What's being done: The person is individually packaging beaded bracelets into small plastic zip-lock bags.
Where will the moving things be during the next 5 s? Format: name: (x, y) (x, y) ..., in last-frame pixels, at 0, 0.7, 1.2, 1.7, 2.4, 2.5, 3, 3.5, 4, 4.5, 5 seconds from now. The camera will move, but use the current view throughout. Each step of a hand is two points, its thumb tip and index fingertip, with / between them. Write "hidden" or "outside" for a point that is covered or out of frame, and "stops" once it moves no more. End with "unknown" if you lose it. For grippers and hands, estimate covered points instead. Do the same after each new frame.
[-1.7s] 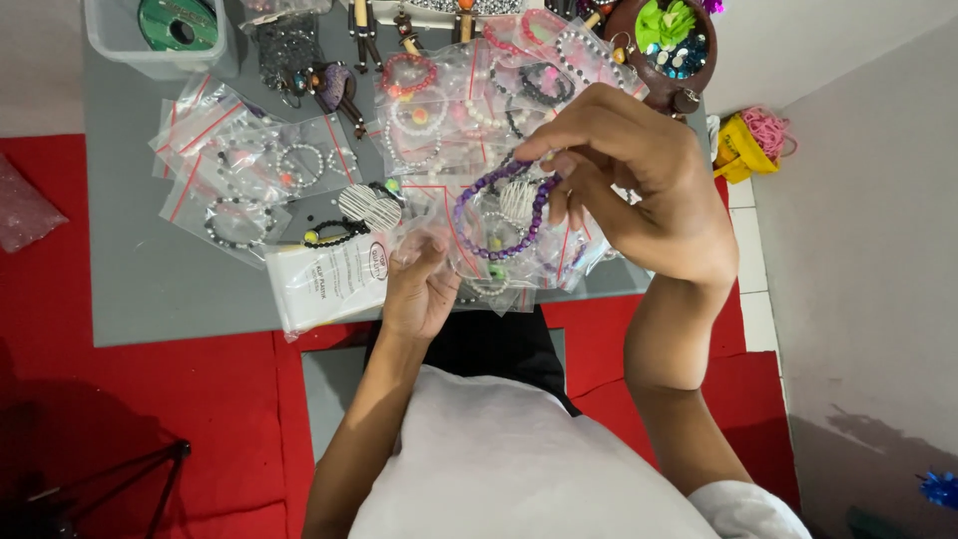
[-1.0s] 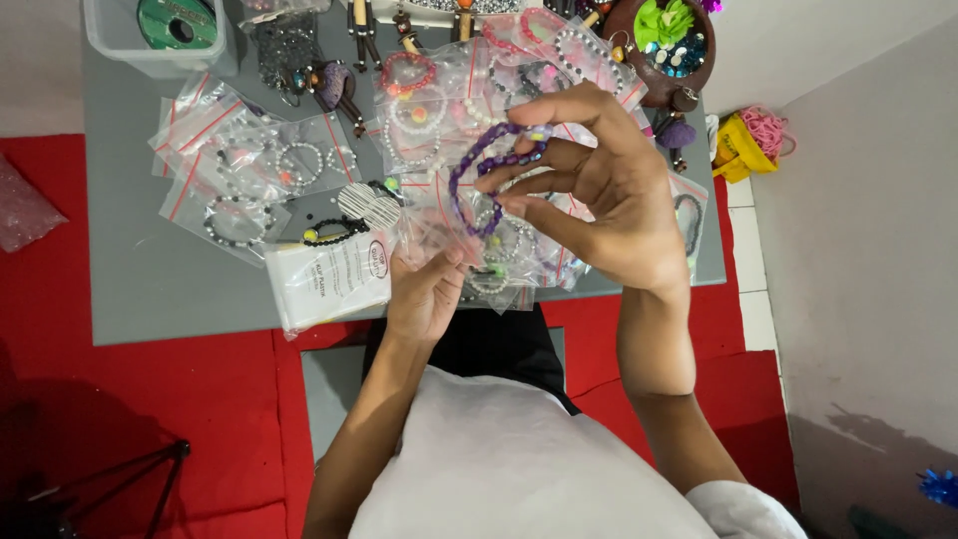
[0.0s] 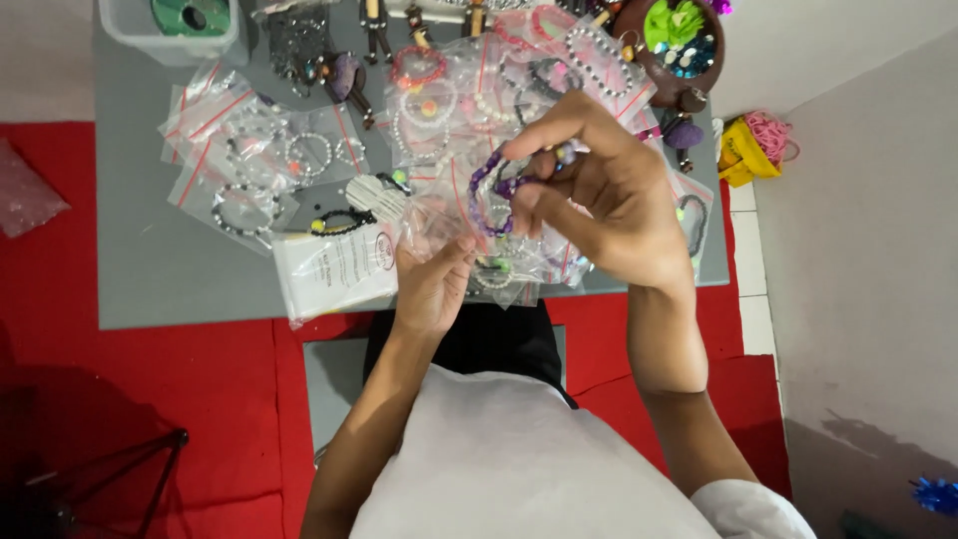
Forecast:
purple beaded bracelet: (500, 189) (500, 179) (516, 219) (515, 223) (526, 218) (527, 215) (535, 206) (538, 199) (517, 206) (500, 220) (488, 225)
small clear zip-lock bag: (439, 225) (445, 220) (449, 225) (448, 229) (457, 229) (460, 228) (472, 223) (475, 220) (478, 218) stops
left hand: (473, 238)/(449, 206) (475, 223)/(457, 198) (484, 235)/(472, 209) (477, 228)/(461, 206) (494, 244)/(462, 202) (491, 243)/(461, 203) (478, 235)/(478, 182) (449, 226)/(478, 189) (453, 227)/(482, 179) (461, 261)/(478, 182) (466, 269)/(469, 175)
right hand: (522, 184)/(514, 152) (528, 187)/(544, 182) (528, 205)/(518, 159) (517, 248)/(530, 202) (540, 227)/(527, 199) (534, 219)/(523, 196) (547, 211)/(535, 188) (561, 193)/(539, 144) (571, 186)/(564, 135) (550, 175)/(558, 148) (558, 196)/(579, 117)

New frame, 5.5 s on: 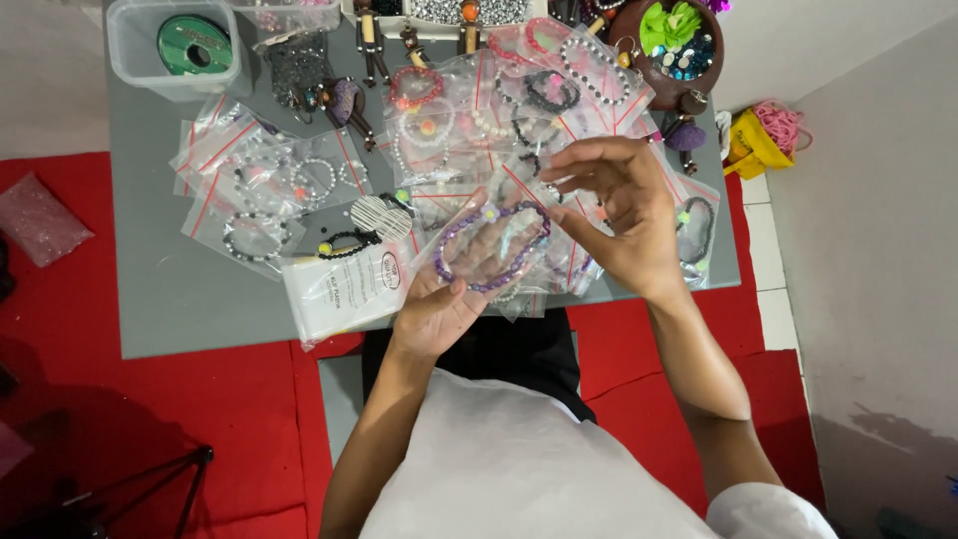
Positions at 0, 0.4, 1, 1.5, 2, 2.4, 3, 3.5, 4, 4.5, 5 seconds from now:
purple beaded bracelet: (491, 246) (487, 253) (491, 261) (490, 263) (489, 270) (492, 270) (486, 266) (491, 271) (491, 270) (493, 261) (505, 274)
small clear zip-lock bag: (488, 241) (489, 246) (494, 249) (496, 254) (496, 259) (495, 264) (485, 259) (492, 262) (493, 264) (493, 258) (502, 267)
left hand: (465, 285)/(474, 200) (467, 296)/(474, 217) (448, 277)/(477, 196) (480, 281)/(480, 198) (475, 285)/(480, 202) (481, 282)/(484, 199) (477, 283)/(476, 206) (484, 282)/(481, 210) (480, 280)/(490, 219) (454, 281)/(475, 239) (508, 267)/(504, 256)
right hand: (549, 210)/(580, 149) (558, 218)/(578, 157) (575, 198)/(594, 149) (574, 190)/(577, 163) (557, 237)/(552, 230) (543, 251)/(533, 235) (521, 231)/(531, 207) (520, 221)/(526, 205) (516, 237)/(519, 216) (544, 244)/(543, 230) (532, 251)/(533, 239)

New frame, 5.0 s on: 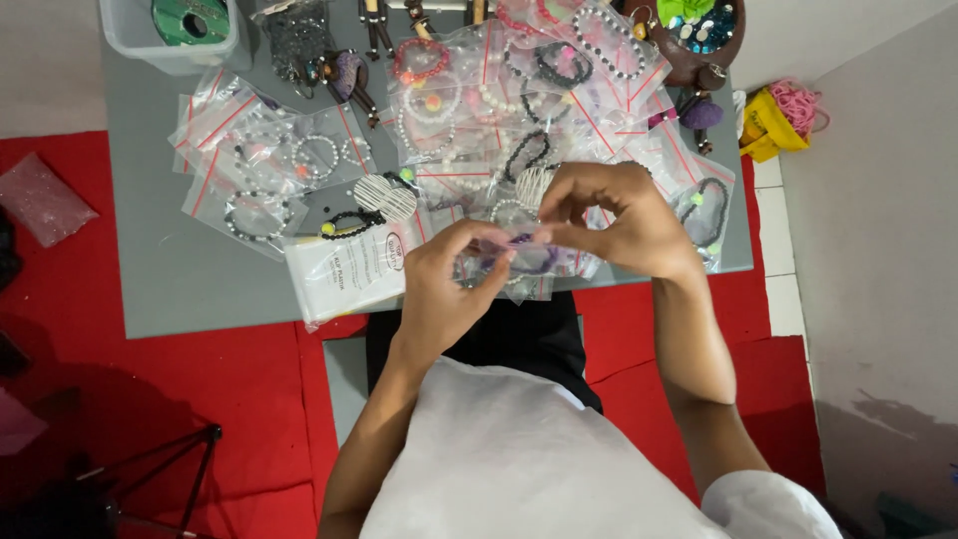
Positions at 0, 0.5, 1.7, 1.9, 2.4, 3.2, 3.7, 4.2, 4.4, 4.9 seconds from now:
purple beaded bracelet: (509, 258) (495, 241) (487, 259) (489, 261) (492, 265) (474, 235) (468, 226) (460, 219) (466, 223) (479, 221)
small clear zip-lock bag: (506, 250) (486, 229) (484, 247) (487, 246) (487, 252) (459, 221) (457, 220) (446, 216) (453, 218) (464, 220)
left hand: (513, 250)/(509, 239) (470, 235)/(457, 207) (477, 251)/(466, 218) (480, 256)/(468, 219) (472, 250)/(466, 220) (428, 224)/(419, 193) (415, 216)/(410, 194) (406, 211)/(402, 206) (414, 212)/(414, 204) (423, 212)/(421, 205)
right hand: (538, 234)/(539, 222) (504, 236)/(512, 220) (513, 259)/(521, 251) (518, 260)/(526, 250) (509, 261)/(517, 249) (498, 262)/(502, 229) (494, 238)/(503, 218) (490, 249)/(503, 222) (504, 242)/(512, 217) (511, 233)/(521, 229)

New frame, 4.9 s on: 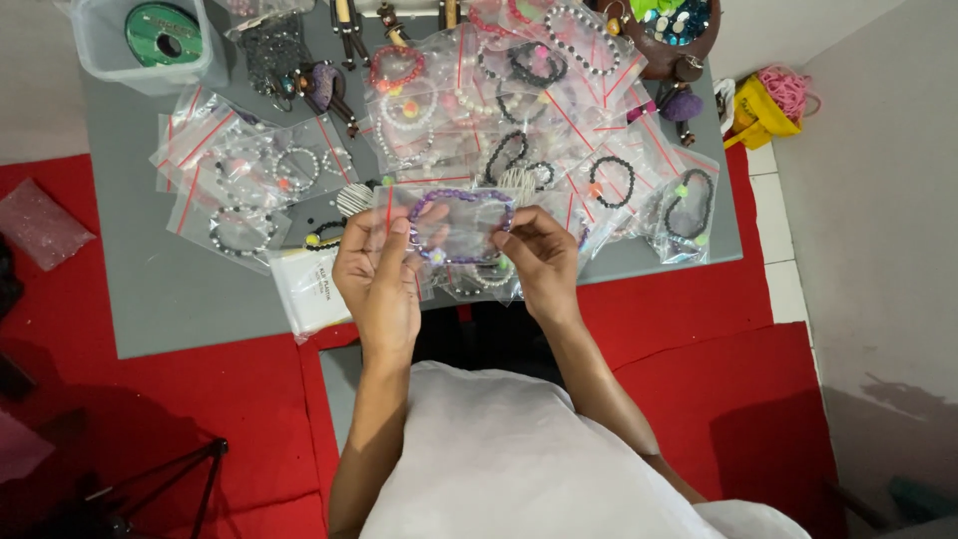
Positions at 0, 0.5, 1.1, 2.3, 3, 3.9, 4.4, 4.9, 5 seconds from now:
purple beaded bracelet: (460, 226) (471, 236) (481, 259) (463, 249) (471, 275) (470, 252) (449, 240) (441, 249) (441, 255)
small clear zip-lock bag: (445, 226) (457, 237) (469, 253) (451, 248) (467, 264) (467, 238) (443, 227) (436, 234) (439, 241)
left hand: (402, 221)/(399, 213) (436, 225)/(421, 210) (466, 243)/(452, 223) (443, 238)/(429, 215) (452, 262)/(437, 241) (453, 247)/(442, 236) (416, 234)/(408, 228) (414, 246)/(405, 233) (423, 256)/(414, 239)
right hand: (494, 237)/(504, 231) (504, 229)/(506, 229) (484, 245)/(486, 217) (499, 241)/(511, 213) (499, 232)/(503, 232) (491, 254)/(495, 246) (493, 287)/(487, 259) (464, 302)/(466, 282) (473, 293)/(474, 242)

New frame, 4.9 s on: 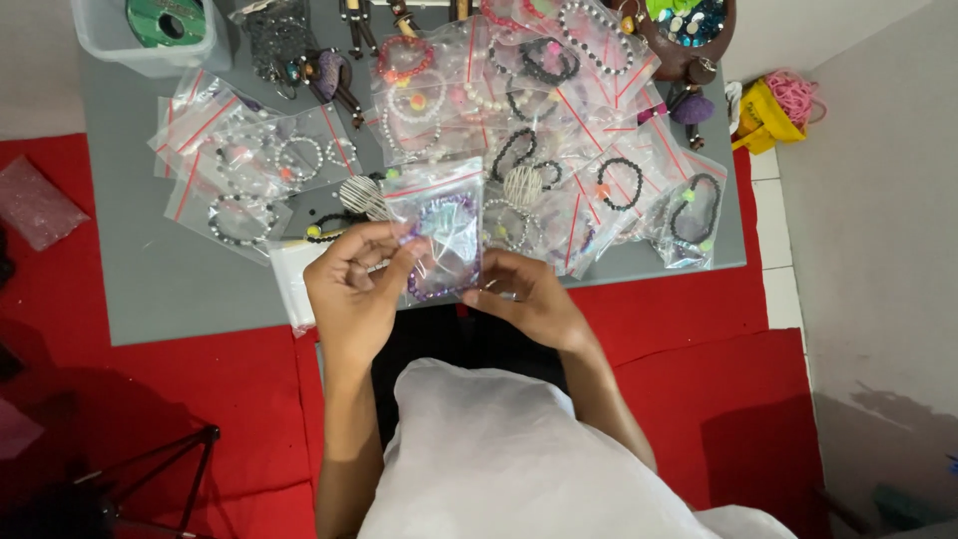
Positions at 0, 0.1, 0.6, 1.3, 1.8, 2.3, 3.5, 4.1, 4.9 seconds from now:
purple beaded bracelet: (445, 247) (444, 254) (460, 300) (474, 253) (480, 265) (474, 272) (459, 280) (466, 274) (457, 270)
small clear zip-lock bag: (440, 232) (443, 239) (464, 291) (479, 252) (483, 259) (484, 263) (462, 268) (465, 263) (454, 258)
left hand: (418, 244)/(409, 230) (427, 254)/(418, 237) (467, 281)/(462, 253) (445, 275)/(435, 249) (462, 286)/(418, 208) (460, 267)/(460, 247) (448, 258)/(445, 249) (444, 261)/(438, 245) (437, 251)/(425, 245)
right hand: (465, 302)/(468, 281) (475, 293)/(478, 241) (478, 266)/(481, 239) (516, 236)/(529, 210) (515, 240)/(522, 218) (497, 256)/(503, 222) (488, 266)/(492, 246) (490, 251)/(489, 236) (477, 244)/(478, 237)

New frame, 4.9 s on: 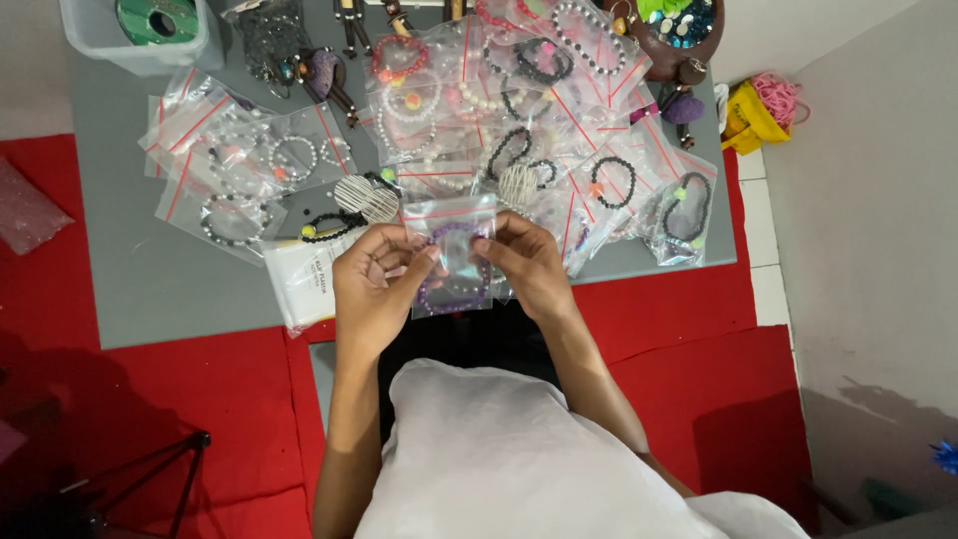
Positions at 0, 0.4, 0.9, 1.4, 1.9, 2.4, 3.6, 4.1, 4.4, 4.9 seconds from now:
purple beaded bracelet: (455, 268) (455, 273) (457, 232) (463, 220) (472, 257) (481, 256) (499, 285) (525, 294) hidden hidden
small clear zip-lock bag: (452, 256) (452, 260) (449, 222) (457, 212) (472, 244) (481, 248) (493, 280) (507, 294) stops
left hand: (436, 249)/(424, 243) (441, 251)/(428, 248) (399, 237)/(401, 214) (429, 251)/(399, 203) (445, 267)/(431, 235) (447, 250)/(447, 233) (481, 275)/(486, 273) (494, 288)/(503, 292) (502, 299)/(503, 297) (495, 290)/(493, 298)
right hand: (475, 242)/(476, 235) (473, 235)/(474, 230) (482, 242)/(483, 233) (499, 233)/(503, 208) (515, 221)/(521, 193) (500, 237)/(506, 227) (489, 276)/(493, 276) (504, 288)/(508, 289) (509, 295)/(511, 297) (514, 288)/(516, 290)

